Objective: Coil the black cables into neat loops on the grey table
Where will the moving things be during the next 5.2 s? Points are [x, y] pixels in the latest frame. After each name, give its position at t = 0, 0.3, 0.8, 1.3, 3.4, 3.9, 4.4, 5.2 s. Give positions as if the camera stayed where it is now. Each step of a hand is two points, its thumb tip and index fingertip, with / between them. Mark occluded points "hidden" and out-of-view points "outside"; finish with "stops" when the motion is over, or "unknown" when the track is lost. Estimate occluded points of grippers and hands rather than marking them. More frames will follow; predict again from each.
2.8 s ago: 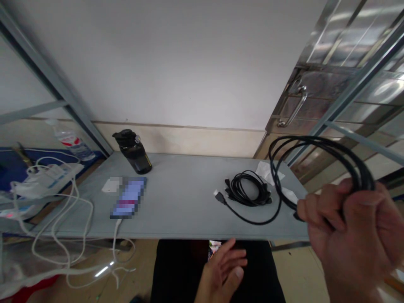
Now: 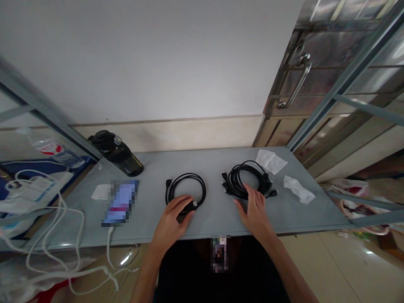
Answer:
black cable: [186, 192] [178, 187] [178, 188] [175, 186] stops
black cable: [248, 178] [248, 178] [252, 178] [266, 176] [198, 247] [182, 234] [178, 206] [175, 179]
left hand: [192, 210]/[194, 198] [187, 203]/[187, 192] [178, 203]/[180, 200] [170, 202]/[173, 205] [183, 245]/[193, 237] [161, 238]/[165, 251] unknown
right hand: [237, 200]/[244, 183] [242, 198]/[241, 188] [247, 197]/[245, 192] [263, 191]/[255, 188] [187, 297]/[191, 290] [169, 290]/[172, 267] [232, 223]/[228, 215] [252, 197]/[247, 194]

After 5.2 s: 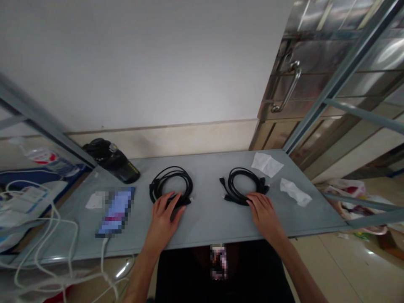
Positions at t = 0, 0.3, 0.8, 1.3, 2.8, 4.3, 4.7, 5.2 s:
black cable: [246, 184] [248, 182] [254, 179] [320, 148] hidden [226, 223] [195, 228] [200, 221]
left hand: [182, 206]/[181, 194] [178, 206]/[178, 197] [177, 206]/[177, 199] [176, 208]/[176, 200] [230, 188]/[223, 180] [158, 228]/[164, 242] [180, 243]/[187, 244] [182, 241]/[182, 236]
right hand: [249, 202]/[244, 199] [252, 201]/[248, 199] [256, 200]/[252, 198] [354, 154]/[333, 155] unknown

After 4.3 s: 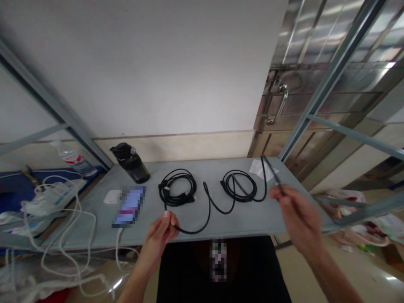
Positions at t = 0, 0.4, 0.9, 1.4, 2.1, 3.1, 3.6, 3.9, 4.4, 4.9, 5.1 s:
black cable: [224, 206] [199, 218] [203, 213] [202, 220] [176, 187] [180, 182] stops
left hand: [171, 211]/[174, 226] [187, 228]/[191, 234] [188, 227]/[187, 226] [186, 221]/[190, 220] [172, 202]/[166, 189] [182, 200]/[182, 191] stops
right hand: [277, 199]/[269, 195] [203, 253]/[194, 250] [213, 236]/[204, 234] [197, 251]/[192, 237] [220, 202]/[216, 193] [243, 198]/[239, 195] [244, 197]/[241, 198] stops

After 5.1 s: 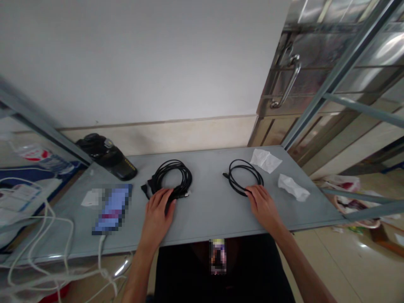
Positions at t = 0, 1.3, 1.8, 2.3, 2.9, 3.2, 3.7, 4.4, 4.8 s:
black cable: [245, 177] [216, 214] [228, 225] [231, 221] [166, 261] [179, 258] [165, 181] [174, 183] [176, 185]
left hand: [174, 200]/[174, 189] [195, 216]/[202, 206] [67, 240]/[79, 228] [119, 238]/[129, 224] [141, 252]/[161, 241] [148, 267]/[171, 264] [152, 178]/[152, 181] [160, 182]/[160, 176] [160, 187]/[164, 176]
right hand: [247, 193]/[244, 192] [244, 227]/[238, 231] unknown

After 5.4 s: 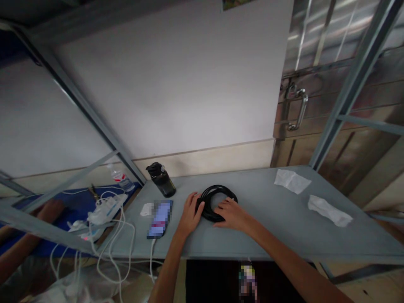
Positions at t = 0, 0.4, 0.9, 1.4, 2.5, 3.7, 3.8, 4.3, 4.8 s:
black cable: [218, 203] [239, 197] stops
left hand: [201, 204]/[202, 196] [225, 202]/[223, 190] [218, 185]/[221, 185] [219, 187]/[221, 186] [220, 187]/[222, 187] stops
right hand: [213, 227]/[216, 215] [241, 194]/[243, 189] [247, 179]/[249, 181] [254, 175]/[256, 182] [256, 174]/[259, 182] stops

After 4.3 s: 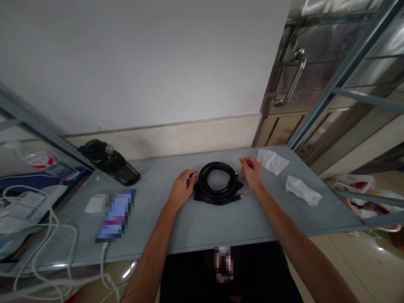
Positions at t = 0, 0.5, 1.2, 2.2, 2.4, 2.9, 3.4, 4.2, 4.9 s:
black cable: [218, 182] [218, 182] [218, 182] [218, 182] [218, 182] [218, 182] [218, 182] [217, 183] [230, 165]
right hand: [241, 157]/[242, 165] [240, 157]/[242, 166] [240, 157]/[242, 166] [240, 157]/[242, 166] [240, 157]/[242, 166] [238, 157]/[241, 166] [239, 158]/[241, 166] [208, 210]/[211, 190] [223, 176]/[227, 175]

